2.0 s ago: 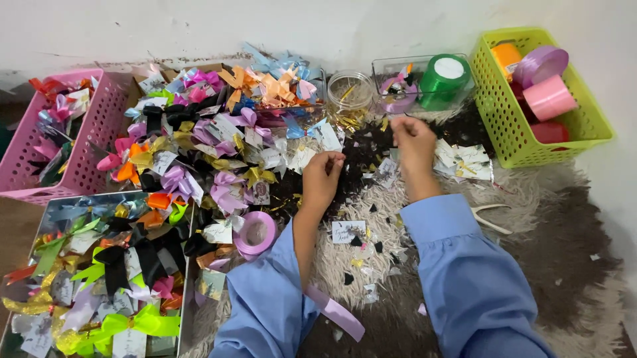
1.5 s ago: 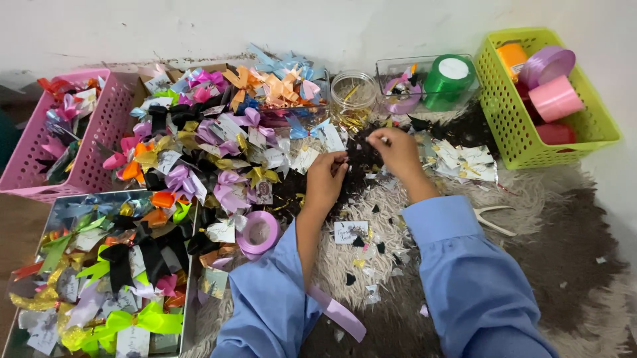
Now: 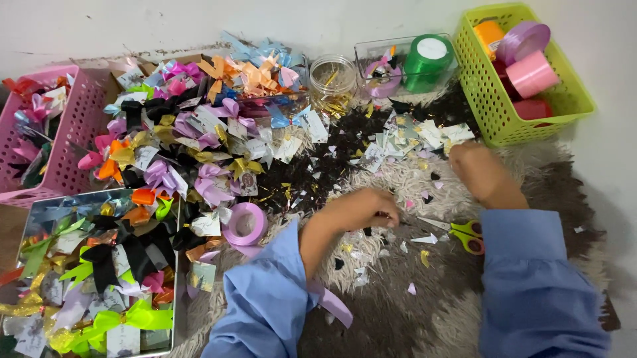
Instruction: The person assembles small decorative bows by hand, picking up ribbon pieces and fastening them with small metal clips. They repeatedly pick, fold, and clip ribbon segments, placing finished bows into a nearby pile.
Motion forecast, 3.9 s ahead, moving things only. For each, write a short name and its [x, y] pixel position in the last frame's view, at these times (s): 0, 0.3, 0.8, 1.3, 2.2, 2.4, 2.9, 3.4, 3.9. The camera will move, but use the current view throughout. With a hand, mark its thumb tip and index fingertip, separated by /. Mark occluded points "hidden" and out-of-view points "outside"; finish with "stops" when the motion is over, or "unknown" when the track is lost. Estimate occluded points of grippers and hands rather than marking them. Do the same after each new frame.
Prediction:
bunch of gold and dark ribbon scraps: hidden hidden [429, 167] [441, 181] [398, 183] [412, 171] [404, 200] [407, 178] [380, 212]
left hand: [394, 227]/[398, 226] [392, 219]/[397, 214] [400, 209]/[404, 203] [394, 195]/[395, 192] [381, 181]/[383, 178] [385, 185]/[388, 181] [381, 205]/[379, 198] [372, 178]/[372, 171] [359, 162]/[358, 158]
right hand: [453, 167]/[455, 168] [425, 186]/[424, 180] [422, 170]/[419, 164] [434, 189]/[431, 186] [390, 185]/[388, 180] [410, 168]/[409, 159] [397, 210]/[391, 199] [401, 178]/[396, 176] [367, 224]/[366, 219]

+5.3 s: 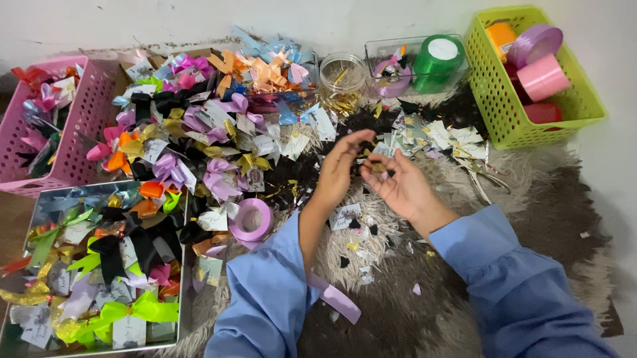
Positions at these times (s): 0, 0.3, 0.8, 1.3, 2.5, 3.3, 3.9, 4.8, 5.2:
white printed card tag: [345, 217] [345, 217] [345, 217] [348, 217] [311, 187] stops
bunch of gold and dark ribbon scraps: [376, 165] [420, 78] hidden hidden hidden hidden hidden hidden hidden
left hand: [353, 150]/[370, 130] [350, 151]/[353, 134] [341, 144]/[344, 131] [374, 156]/[377, 140] [393, 267]/[397, 258] [365, 216]/[367, 204] [388, 248]/[384, 241] [366, 269]/[368, 251] [363, 251]/[361, 243]
right hand: [400, 149]/[374, 155] [443, 58]/[426, 66] [405, 37]/[394, 46] [361, 243]/[358, 239] [385, 199]/[384, 194] [412, 249]/[395, 232] [404, 187]/[406, 183] [386, 236]/[392, 235] [381, 238]/[384, 235]

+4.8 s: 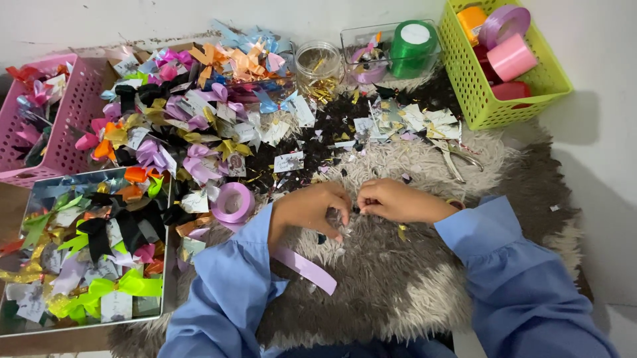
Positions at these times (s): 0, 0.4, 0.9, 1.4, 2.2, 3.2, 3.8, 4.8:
bunch of black and silver ribbon scraps: hidden hidden hidden hidden hidden [351, 173] [371, 153] hidden
left hand: [343, 242]/[346, 225] [340, 224]/[339, 218] [340, 218]/[340, 211] [345, 226]/[344, 219] [350, 212]/[349, 206] [316, 148]/[319, 144] [333, 168]/[342, 157] [310, 141]/[312, 140]
right hand: [364, 211]/[369, 210] [357, 212]/[360, 210] [356, 202]/[358, 199] [359, 188]/[360, 188] [360, 162]/[357, 157] [347, 178]/[344, 167] [371, 150]/[371, 149] [351, 176]/[342, 175]

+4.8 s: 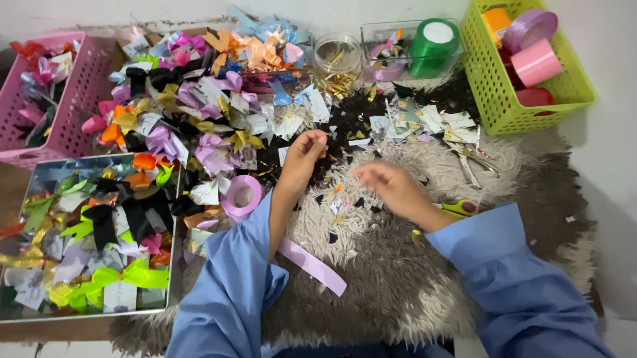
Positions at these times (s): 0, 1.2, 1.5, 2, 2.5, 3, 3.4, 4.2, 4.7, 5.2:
bunch of black and silver ribbon scraps: hidden [370, 167] [367, 172] [422, 45] hidden hidden hidden hidden hidden hidden
left hand: [323, 138]/[326, 136] [369, 170]/[373, 160] [362, 169]/[368, 153] [352, 165]/[354, 147] [353, 179]/[359, 157] [353, 176]/[351, 171] [352, 172]/[350, 169] [356, 182]/[348, 176] [350, 172]/[350, 168] [328, 152]/[323, 130]
right hand: [365, 176]/[356, 175] [377, 153]/[373, 156] [375, 154]/[369, 158] [422, 35]/[429, 31] [395, 55]/[399, 47] [416, 178]/[412, 174] [407, 145]/[406, 137] [417, 124]/[417, 123] [409, 30]/[412, 22] [337, 128]/[332, 116]

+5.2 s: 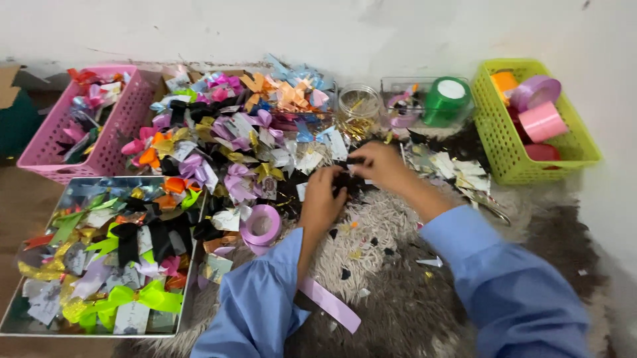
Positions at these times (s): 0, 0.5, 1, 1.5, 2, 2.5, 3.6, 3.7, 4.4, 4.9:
small white strip scrap: [374, 182] [374, 182] [374, 182] [374, 182] [362, 188] [371, 161] hidden hidden hidden hidden
left hand: [344, 190]/[342, 169] [344, 189]/[340, 173] [342, 193]/[351, 181] [348, 192]/[357, 180] [357, 201]/[357, 192] [356, 198]/[355, 195] [360, 196]/[359, 195] [361, 198]/[358, 196] [369, 216]/[366, 212] [354, 188]/[353, 184]
right hand: [354, 168]/[350, 157] [365, 162]/[366, 161] [368, 172]/[368, 169] [373, 167]/[369, 165] [362, 195]/[363, 183] [377, 158]/[379, 154] [380, 182]/[380, 179] [388, 174]/[387, 173] [390, 196]/[387, 192] [366, 217]/[362, 214]

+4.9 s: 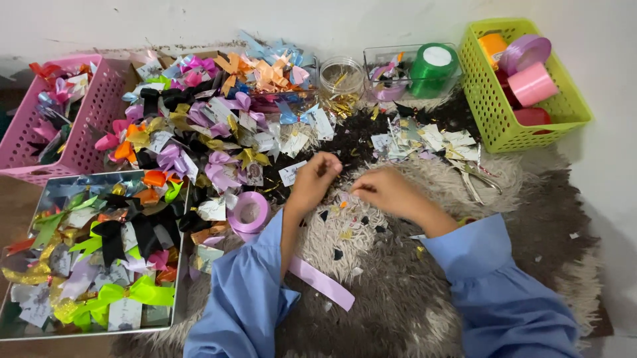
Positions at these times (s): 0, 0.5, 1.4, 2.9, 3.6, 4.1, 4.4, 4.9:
pinch of yellow ribbon scraps: hidden hidden [350, 206] [337, 207] [368, 157] [354, 163] [355, 162] [375, 148]
left hand: [342, 168]/[340, 164] [337, 178]/[337, 176] [332, 176]/[330, 175] [328, 165]/[325, 163] [331, 171]/[330, 171] [346, 165]/[344, 162] [348, 167]/[351, 158] [350, 170]/[350, 150]
right hand: [355, 197]/[351, 194] [352, 189]/[352, 186] [339, 223]/[340, 212] [330, 217]/[332, 203] [366, 160]/[364, 159] [353, 167]/[353, 164] [354, 166]/[354, 164] [376, 153]/[379, 153]

